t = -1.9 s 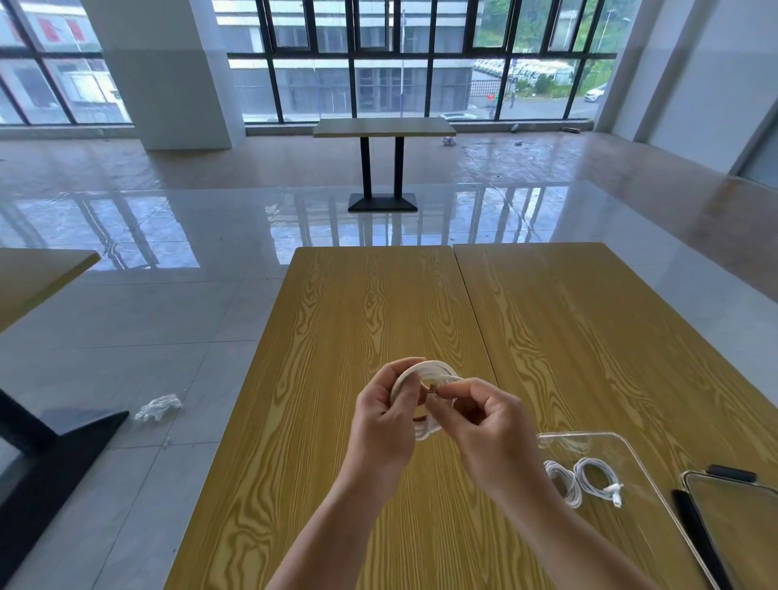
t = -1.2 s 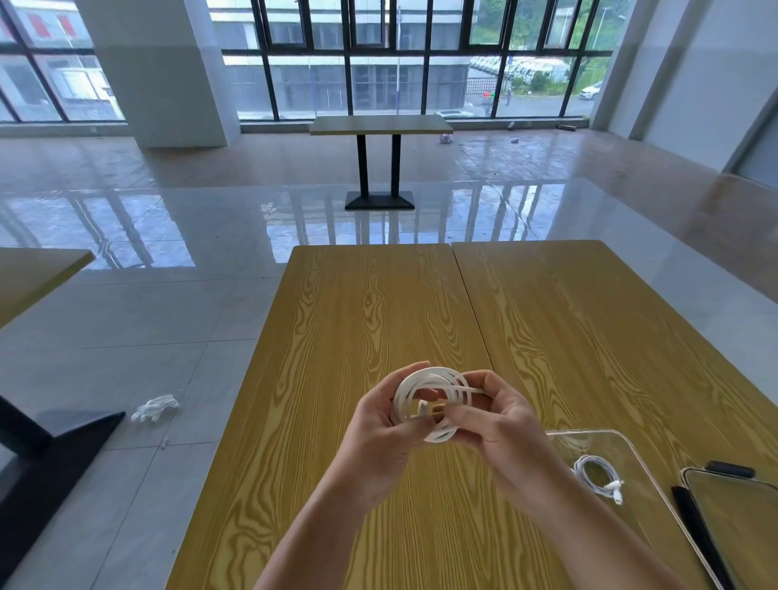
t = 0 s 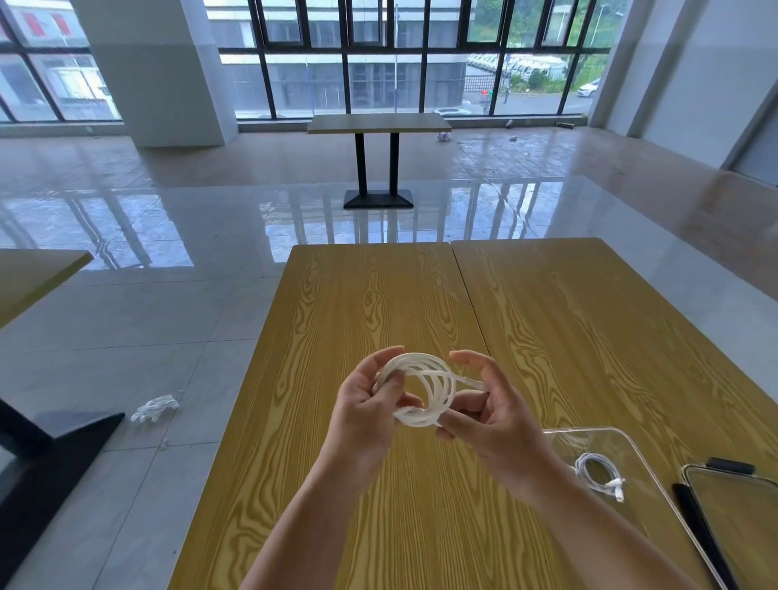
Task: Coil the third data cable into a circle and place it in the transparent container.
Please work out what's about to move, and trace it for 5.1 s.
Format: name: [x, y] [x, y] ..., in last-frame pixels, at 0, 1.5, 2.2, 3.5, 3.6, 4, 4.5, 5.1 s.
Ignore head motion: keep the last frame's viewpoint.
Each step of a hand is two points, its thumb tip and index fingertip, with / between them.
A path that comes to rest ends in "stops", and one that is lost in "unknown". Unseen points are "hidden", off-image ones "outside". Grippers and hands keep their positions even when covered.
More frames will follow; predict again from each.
thick white coiled data cable: [417, 389] [441, 425] [430, 419] [523, 479] [540, 487] [595, 517] [614, 533] [613, 559]
left hand: [400, 369]/[409, 352] [447, 393]/[434, 376] [429, 398]/[421, 392] [512, 458]/[515, 450] [528, 465]/[532, 458] [587, 496]/[587, 498] [602, 502]/[599, 507] [588, 524]/[596, 539]
right hand: [430, 416]/[443, 359] [451, 417]/[439, 390] [455, 402]/[446, 399] [560, 485]/[549, 469] [577, 494]/[563, 477] [634, 517]/[619, 501] [650, 531]/[639, 521] [677, 556]/[660, 554]

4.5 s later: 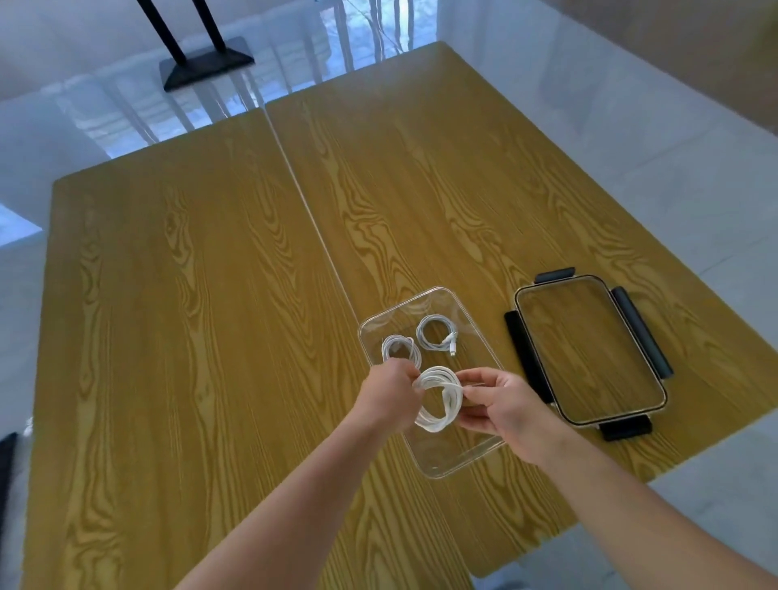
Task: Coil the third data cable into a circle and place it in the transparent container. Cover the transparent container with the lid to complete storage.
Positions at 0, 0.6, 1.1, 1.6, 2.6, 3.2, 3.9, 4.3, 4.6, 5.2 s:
thick white coiled data cable: [436, 398] [447, 412] stops
clear lid with black latches: [588, 349] [588, 349] [588, 349] [588, 349] [588, 349] [581, 348] [583, 329] [540, 327] [476, 346] [442, 375]
left hand: [416, 379]/[419, 381] [419, 394]/[431, 402] [415, 393]/[426, 401] [452, 336]/[459, 339] [526, 283]/[521, 276] [539, 276]/[536, 281] [521, 256]/[524, 265] [468, 253]/[470, 265] [410, 271]/[412, 282] [383, 300]/[383, 313]
right hand: [458, 391]/[450, 383] [489, 396]/[482, 395] [520, 369]/[507, 368] [599, 358]/[575, 355] [682, 421]/[675, 417] [664, 412]/[663, 406] [665, 385]/[676, 380] [633, 375]/[644, 371] [575, 387]/[577, 392] [528, 418]/[528, 422]

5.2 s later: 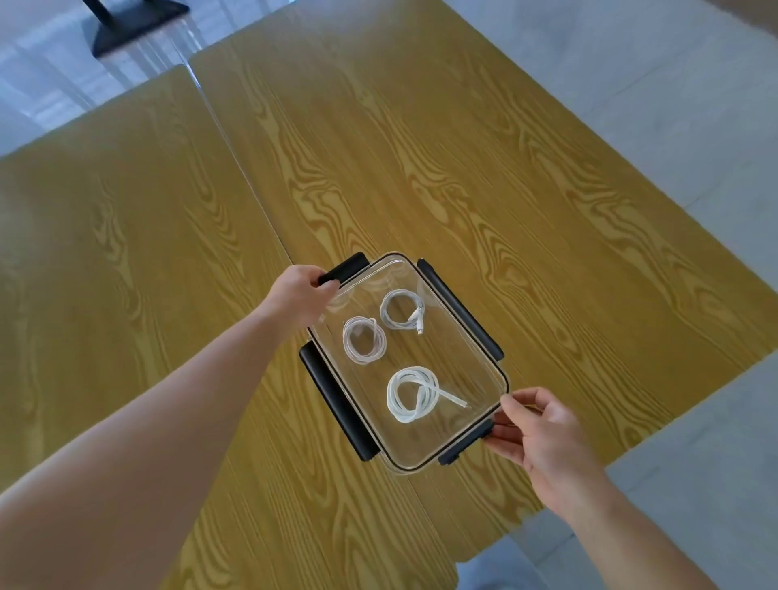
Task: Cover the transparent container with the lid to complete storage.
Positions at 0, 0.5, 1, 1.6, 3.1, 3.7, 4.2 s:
left hand: [332, 282]/[333, 297] [340, 277]/[341, 289] [337, 284]/[340, 295] [334, 287]/[345, 284] [341, 380]/[306, 354] [357, 392]/[340, 380] [356, 395]/[334, 378]
right hand: [500, 399]/[500, 403] [502, 405]/[502, 408] [496, 407]/[499, 414] [481, 434]/[467, 432] [475, 376]/[478, 337] [463, 349]/[464, 315] [474, 350]/[465, 323]

